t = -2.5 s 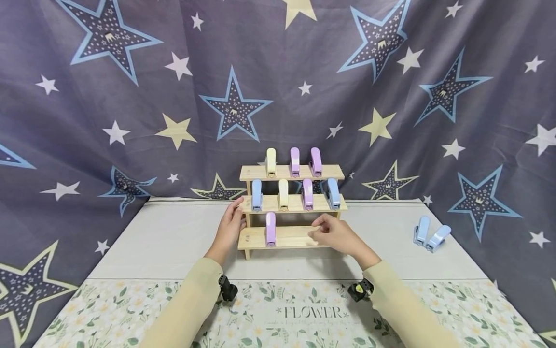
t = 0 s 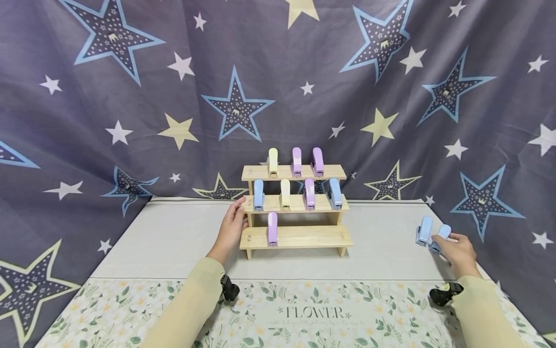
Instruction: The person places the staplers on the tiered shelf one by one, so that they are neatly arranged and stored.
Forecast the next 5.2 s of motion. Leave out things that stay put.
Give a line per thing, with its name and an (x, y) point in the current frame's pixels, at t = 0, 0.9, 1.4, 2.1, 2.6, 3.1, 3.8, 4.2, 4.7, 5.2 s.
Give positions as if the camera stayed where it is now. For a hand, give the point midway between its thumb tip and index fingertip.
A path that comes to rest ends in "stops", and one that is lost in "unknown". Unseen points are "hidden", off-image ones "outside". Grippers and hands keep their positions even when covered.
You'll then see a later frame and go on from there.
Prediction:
light blue stapler: (440, 238) (444, 236) (433, 224) (383, 222) (354, 226) (324, 229) (300, 228) stops
right hand: (436, 235) (442, 232) (430, 221) (377, 218) (348, 223) (319, 228) (295, 227) (293, 227) (295, 226) (325, 227)

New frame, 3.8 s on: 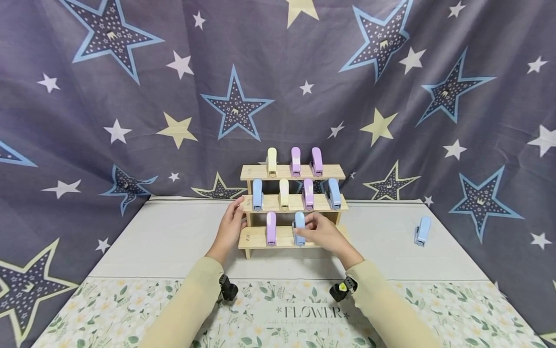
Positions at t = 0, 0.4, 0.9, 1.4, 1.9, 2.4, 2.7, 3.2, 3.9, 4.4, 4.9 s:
light blue stapler: (422, 231) (422, 231) (422, 231) (422, 231) (422, 231) (422, 231) (423, 231) (423, 230) (422, 233) (412, 233) (390, 228)
right hand: (293, 227) (292, 226) (294, 226) (323, 227) (380, 220) unknown

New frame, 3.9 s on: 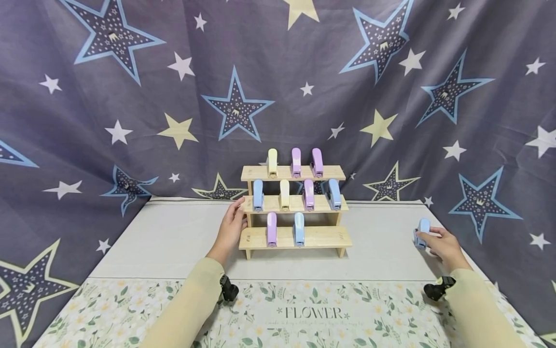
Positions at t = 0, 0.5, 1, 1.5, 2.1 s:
light blue stapler: (422, 233) (412, 233) (390, 228) (364, 230) (337, 231)
right hand: (416, 231) (407, 230) (383, 226) (357, 227) (331, 229)

